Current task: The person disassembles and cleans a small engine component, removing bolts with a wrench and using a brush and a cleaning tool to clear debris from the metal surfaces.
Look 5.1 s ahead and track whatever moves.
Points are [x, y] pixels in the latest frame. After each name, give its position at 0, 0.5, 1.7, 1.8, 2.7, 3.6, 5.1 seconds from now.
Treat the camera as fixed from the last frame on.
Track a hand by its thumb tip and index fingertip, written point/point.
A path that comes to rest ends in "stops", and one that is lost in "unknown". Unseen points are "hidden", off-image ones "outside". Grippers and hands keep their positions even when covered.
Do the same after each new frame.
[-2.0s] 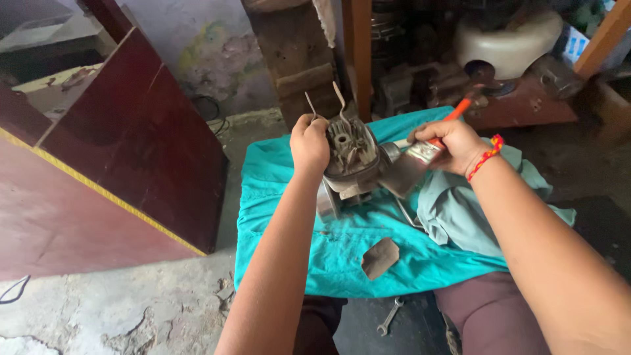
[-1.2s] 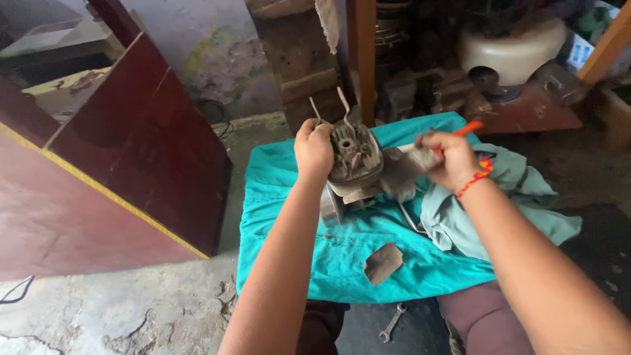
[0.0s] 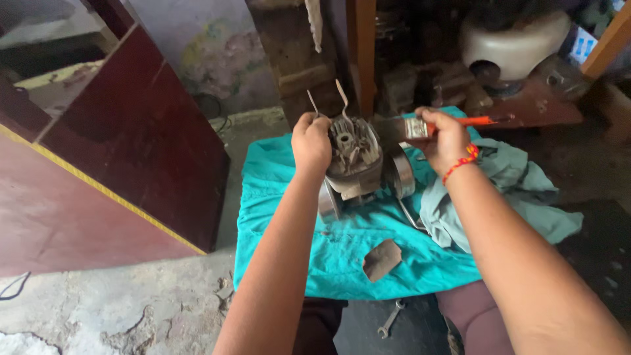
paintbrush with orange-red handle: [429, 127] [434, 138] [352, 247] [396, 204] [332, 72] [335, 85] [323, 88]
left hand: [323, 119]/[326, 119] [321, 116]/[325, 116] [331, 116]/[320, 119] [339, 124]/[318, 114] [307, 112]/[319, 111] stops
right hand: [430, 116]/[423, 114] [419, 129]/[408, 134] [333, 233]/[325, 224] [367, 188]/[361, 178] [316, 75]/[315, 79] [324, 83]/[318, 93] [309, 97]/[308, 98]

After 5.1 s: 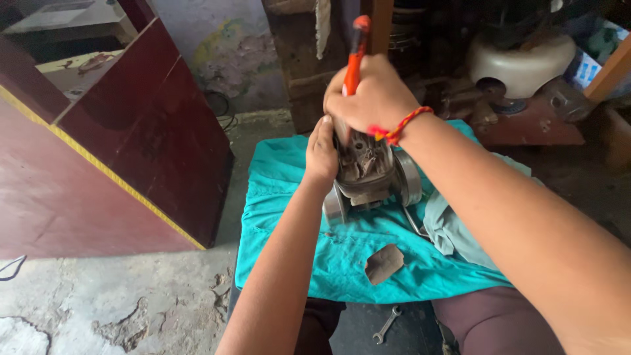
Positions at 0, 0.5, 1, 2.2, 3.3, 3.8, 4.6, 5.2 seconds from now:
paintbrush with orange-red handle: [350, 94] [358, 102] [370, 116] [361, 85] [348, 88] [367, 71] [352, 95] [278, 121]
left hand: [328, 119]/[345, 114] [326, 115]/[341, 119] [327, 114]/[342, 116] [328, 120]/[344, 121] [326, 121]/[340, 120] [328, 121]/[339, 114] [325, 116]/[339, 112] [295, 107]/[300, 101]
right hand: [336, 101]/[334, 102] [343, 109]/[343, 115] [351, 122]/[347, 126] [348, 90]/[349, 94] [333, 93]/[334, 98] [351, 78]/[341, 79] [336, 91]/[330, 91] [349, 105]/[349, 72]

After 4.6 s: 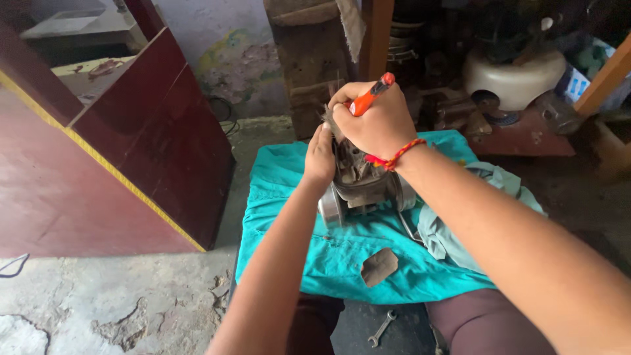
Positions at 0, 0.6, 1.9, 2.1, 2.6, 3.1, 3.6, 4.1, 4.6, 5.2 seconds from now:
paintbrush with orange-red handle: [355, 110] [285, 132] [330, 123] [314, 119] [319, 122] [325, 129] [314, 120] [328, 134] [312, 130] [288, 111]
left hand: [329, 128]/[341, 125] [302, 120]/[306, 114] [351, 116]/[328, 120] [339, 111]/[320, 124] [345, 122]/[332, 131] [346, 121]/[330, 131] [339, 112]/[323, 121] [347, 126]/[332, 134] [332, 124]/[320, 133] [313, 100]/[298, 101]
right hand: [340, 106]/[335, 107] [352, 119]/[352, 90] [361, 120]/[359, 132] stops

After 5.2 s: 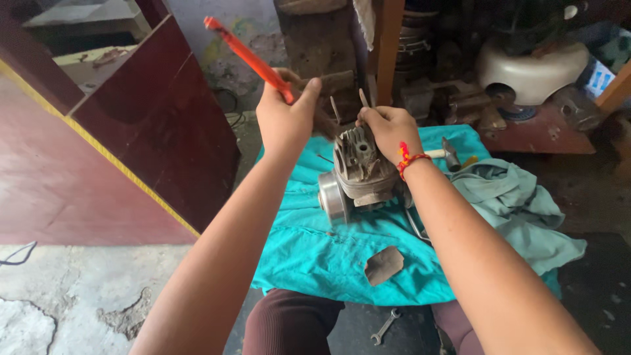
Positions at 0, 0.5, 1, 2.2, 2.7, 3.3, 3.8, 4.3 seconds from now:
paintbrush with orange-red handle: [288, 96] [259, 122] [296, 165] [286, 159] [281, 175] [297, 201] [302, 181] [312, 208]
left hand: [314, 83]/[298, 84] [288, 111]/[281, 114] [306, 148]/[301, 150] [290, 165]/[280, 153] [282, 178]/[281, 176] [288, 190]/[284, 186] [309, 184]/[296, 189] [323, 203]/[297, 232]

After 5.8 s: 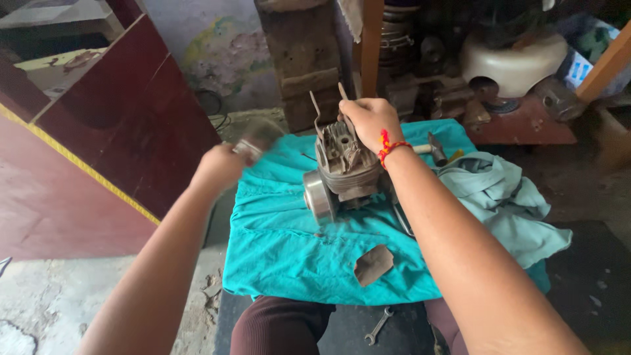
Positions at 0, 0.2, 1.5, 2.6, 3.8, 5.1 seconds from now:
paintbrush with orange-red handle: [237, 158] [290, 223] [359, 271] [413, 192] [430, 181] [361, 274]
left hand: [248, 149]/[244, 159] [298, 229]/[295, 234] [393, 141]/[376, 126] [397, 118]/[378, 124] [377, 145]/[373, 142] [384, 147]/[373, 133]
right hand: [345, 102]/[344, 115] [345, 100]/[345, 114] [372, 282]/[358, 296] [430, 199]/[428, 194] [432, 195]/[435, 181] [373, 286]/[371, 282]

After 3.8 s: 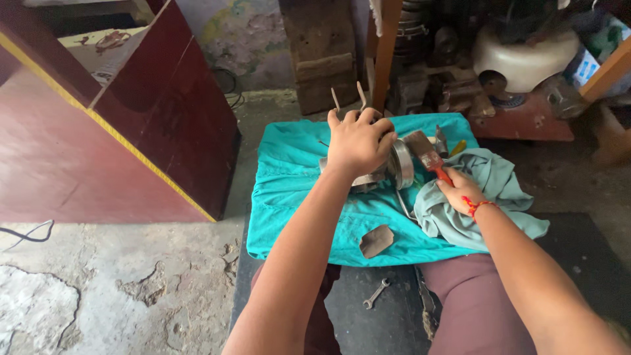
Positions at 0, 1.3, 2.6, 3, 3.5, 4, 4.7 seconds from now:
paintbrush with orange-red handle: [437, 168] [369, 247] [402, 200] [370, 212] [412, 203] [429, 209] [347, 69]
left hand: [393, 135]/[390, 131] [399, 136]/[390, 122] [402, 128]/[390, 110] [405, 132]/[394, 115] [405, 132]/[393, 116] [405, 134]/[394, 116] [394, 136]/[387, 116]
right hand: [438, 181]/[442, 168] [379, 258]/[377, 255] [414, 212]/[408, 219] [377, 231]/[375, 240] [408, 215]/[403, 222] [443, 212]/[428, 221] [355, 86]/[362, 72]

